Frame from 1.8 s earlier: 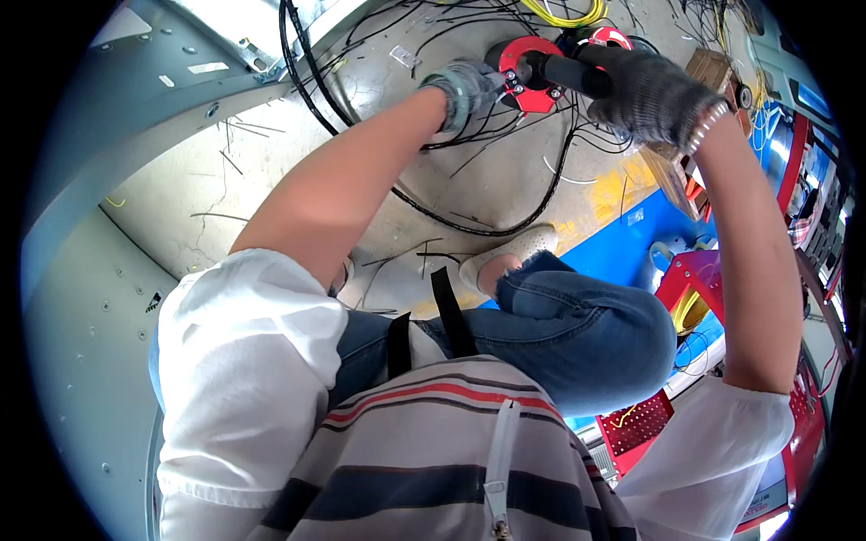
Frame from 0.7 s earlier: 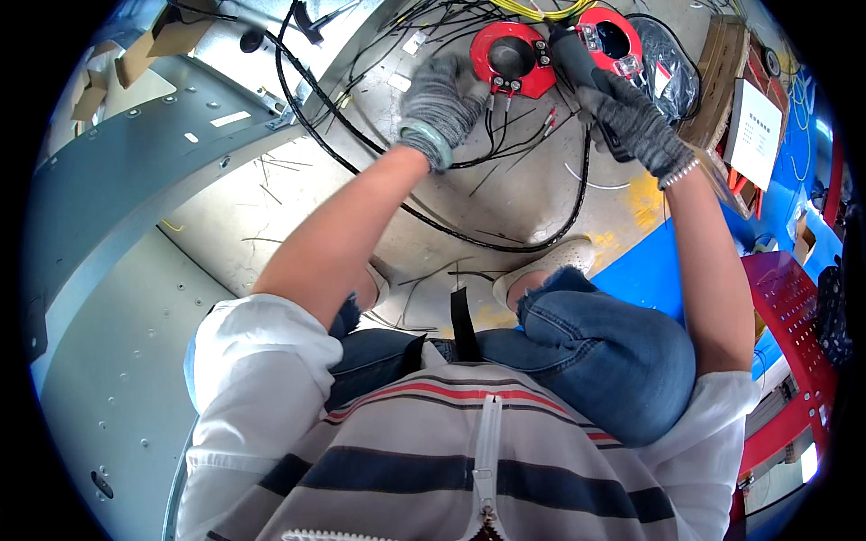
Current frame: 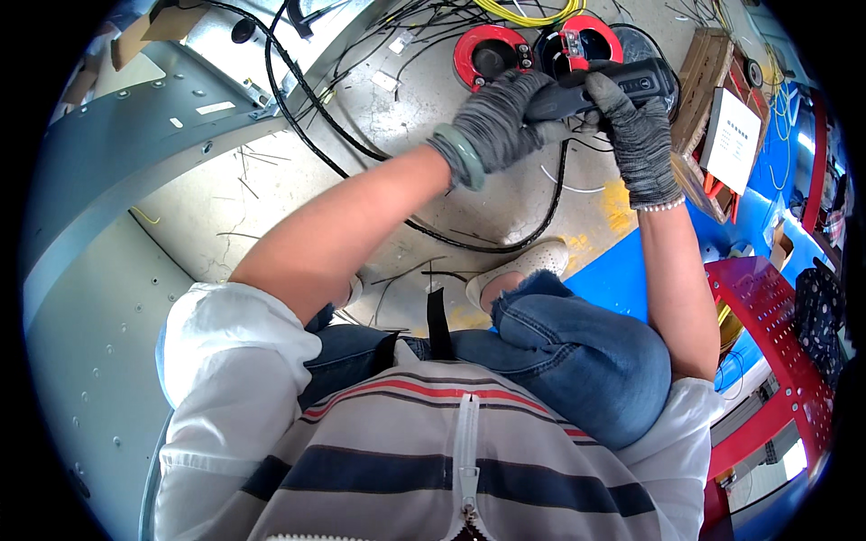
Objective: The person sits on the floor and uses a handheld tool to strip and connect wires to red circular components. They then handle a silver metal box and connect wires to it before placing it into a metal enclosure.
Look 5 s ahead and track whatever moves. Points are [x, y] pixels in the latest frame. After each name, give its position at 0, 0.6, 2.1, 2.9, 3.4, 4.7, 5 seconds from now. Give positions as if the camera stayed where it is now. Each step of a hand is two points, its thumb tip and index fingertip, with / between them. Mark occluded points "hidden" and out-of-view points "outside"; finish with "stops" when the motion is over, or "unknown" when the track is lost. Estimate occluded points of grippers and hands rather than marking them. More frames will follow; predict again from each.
black cordless electric screwdriver: [598, 89] [565, 70] [545, 60] [542, 80] [560, 49] [569, 73] [569, 76]
left hand: [558, 125]/[547, 81] [486, 98]/[483, 101] [493, 94]/[486, 107] [496, 97]/[491, 108] [492, 90]/[485, 103] [495, 97]/[493, 101] [502, 95]/[491, 107]
right hand: [592, 84]/[591, 75] [536, 81]/[550, 50] [501, 82]/[509, 53] [493, 102]/[496, 58] [529, 62]/[521, 35] [527, 86]/[537, 51] [529, 85]/[544, 54]

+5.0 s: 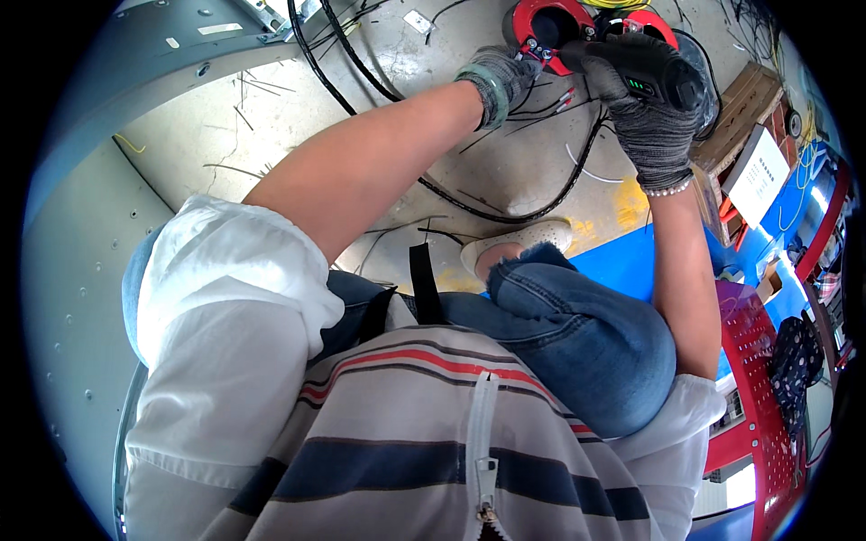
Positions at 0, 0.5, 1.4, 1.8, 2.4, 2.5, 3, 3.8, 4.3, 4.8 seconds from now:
black cordless electric screwdriver: [639, 70] [639, 67] [601, 86] [680, 96] [677, 118] [678, 118] [680, 111] [654, 67] [643, 56] [637, 44]
small clear plastic terminal cover: [417, 22] [417, 22] [417, 22] [417, 22] hidden hidden hidden [548, 49] stops
left hand: [542, 63]/[526, 71] [537, 68]/[527, 74] [542, 63]/[534, 71] [490, 35]/[480, 29] [473, 23]/outside [516, 42]/[504, 14] [545, 58]/[540, 30] [549, 55]/[545, 27] stops
right hand: [592, 65]/[618, 40] [581, 65]/[595, 41] [557, 76]/[550, 52] [676, 74]/[676, 66] [683, 99]/[674, 91] [684, 100]/[675, 94] [681, 102]/[679, 90] [611, 62]/[633, 34] [586, 49]/[603, 26] [581, 44]/[602, 21]

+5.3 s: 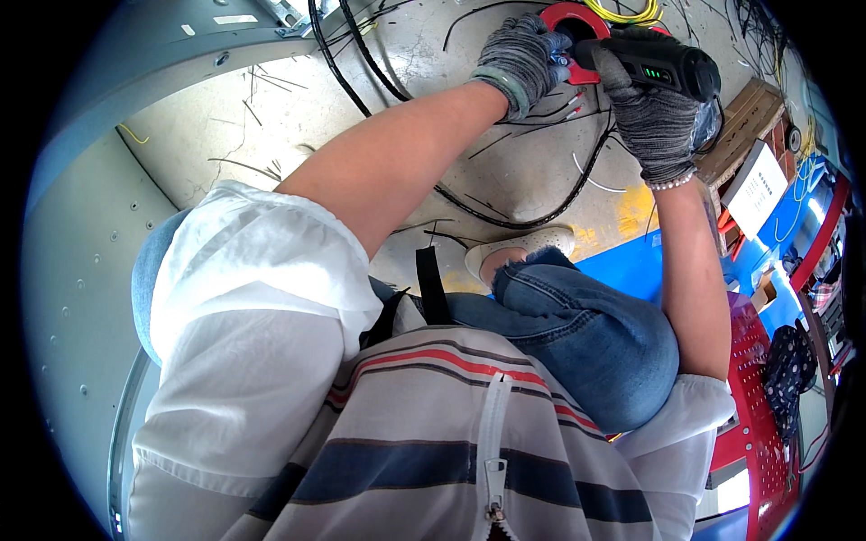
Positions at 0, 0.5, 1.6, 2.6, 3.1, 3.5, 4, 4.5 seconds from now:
black cordless electric screwdriver: [649, 64] [640, 63] [699, 142] [665, 102] [642, 81] [634, 77] [627, 88] [632, 82]
red ring current transformer: [574, 39] [572, 37] [571, 41] [539, 32] stops
small clear plastic terminal cover: [560, 60] hidden [504, 17] stops
left hand: [564, 67]/[561, 44] [564, 66]/[560, 42] [534, 85]/[534, 74] [510, 121]/[507, 93] [529, 53]/[535, 35] [535, 65]/[538, 48] [534, 64]/[540, 45] [542, 64]/[541, 46]
right hand: [597, 63]/[618, 42] [577, 68]/[587, 38] [701, 136]/[707, 122] [659, 97]/[664, 74] [614, 81]/[627, 53] [589, 83]/[618, 46] [587, 85]/[611, 54] [589, 80]/[619, 51]

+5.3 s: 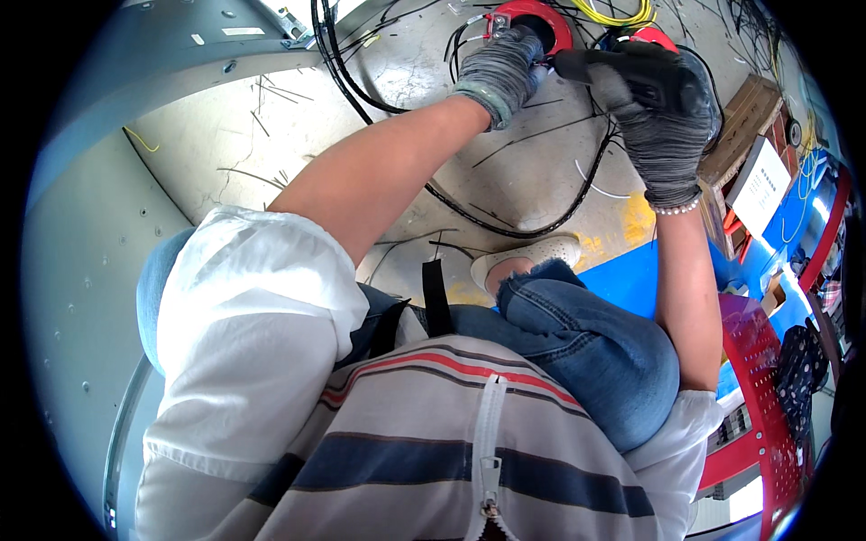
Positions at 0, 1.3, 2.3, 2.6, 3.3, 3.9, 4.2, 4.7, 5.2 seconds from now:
black cordless electric screwdriver: [633, 77] [574, 123] [537, 104] [538, 101] [551, 115] [549, 111] [551, 109] [557, 107] [554, 102]
black wrapped cable with lead wires: [398, 111] [429, 104] [439, 105] [432, 107] [439, 112] [452, 115] [456, 116] [473, 116] [403, 87]
left hand: [546, 71]/[537, 51] [523, 99]/[527, 82] [514, 53]/[511, 56] [519, 55]/[513, 56] [525, 54]/[519, 54] [534, 56]/[532, 56] [536, 58]/[529, 60] [540, 61]/[532, 45] [524, 62]/[533, 52]
right hand: [604, 73]/[629, 50] [559, 80]/[562, 83] [533, 68]/[532, 67] [521, 69]/[526, 69] [535, 82]/[543, 83] stops

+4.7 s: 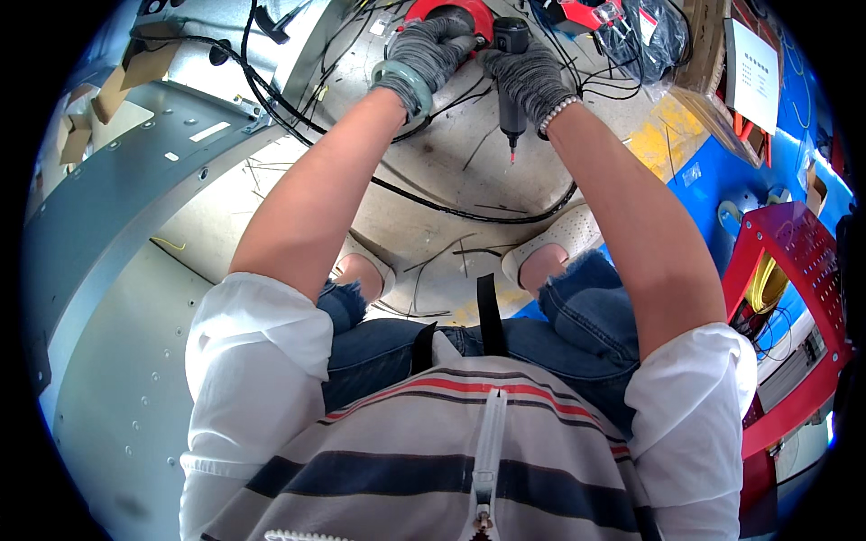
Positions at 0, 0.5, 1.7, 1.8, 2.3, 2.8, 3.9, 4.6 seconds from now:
black cordless electric screwdriver: [511, 81] [509, 77] outside outside outside [522, 2] [522, 11] [522, 34]
black wrapped cable with lead wires: [409, 134] [338, 138] [335, 149] [334, 149] [358, 143] [355, 151] [368, 145] [380, 143]
left hand: [473, 46]/[461, 34] [459, 53]/[462, 40] [469, 55]/[471, 41] [469, 55]/[471, 39] [469, 62]/[466, 49] [499, 62]/[497, 63] [498, 57]/[515, 69] [509, 55]/[517, 66]
right hand: [478, 58]/[491, 58] [476, 62]/[490, 62] outside outside [489, 21]/[505, 2] [479, 33]/[486, 3] [480, 36]/[479, 2] [485, 59]/[481, 13]

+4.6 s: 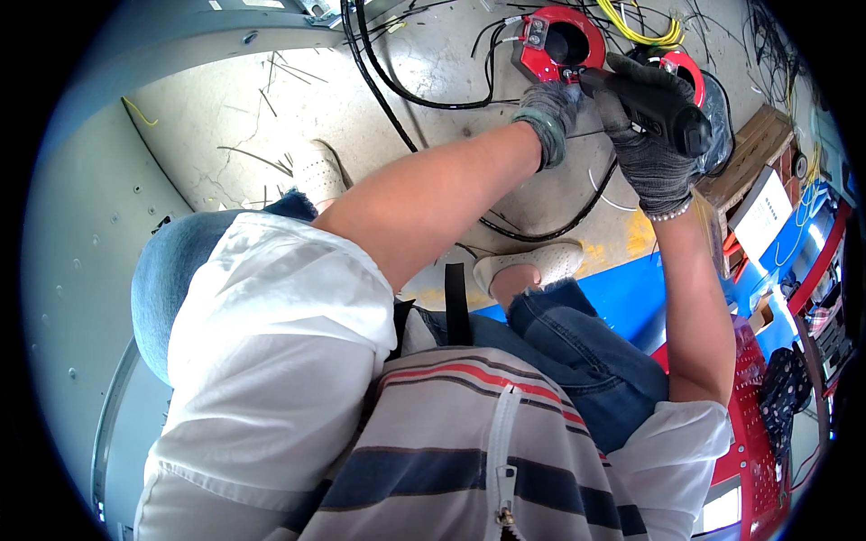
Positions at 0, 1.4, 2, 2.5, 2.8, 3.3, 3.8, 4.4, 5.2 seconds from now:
black cordless electric screwdriver: [647, 105] [645, 103] [615, 106] [687, 89] [682, 88] [673, 93] [676, 96] [678, 99] [618, 143]
red ring current transformer: [562, 45] [562, 45] [562, 45] [562, 45] [570, 40] [564, 38] [567, 38] [567, 37] [579, 51]
left hand: [581, 91]/[579, 103] [584, 93]/[583, 97] [581, 88]/[588, 90] [560, 99]/[555, 86] [573, 83]/[582, 59] [573, 74]/[581, 59] [579, 75]/[579, 61] [581, 76]/[578, 58] [576, 38]/[574, 26]
right hand: [602, 100]/[629, 68] [595, 99]/[621, 69] [586, 111]/[582, 78] [646, 86]/[666, 67] [636, 87]/[659, 70] [638, 95]/[658, 68] [636, 95]/[659, 70] [639, 96]/[664, 73] [617, 101]/[615, 103]

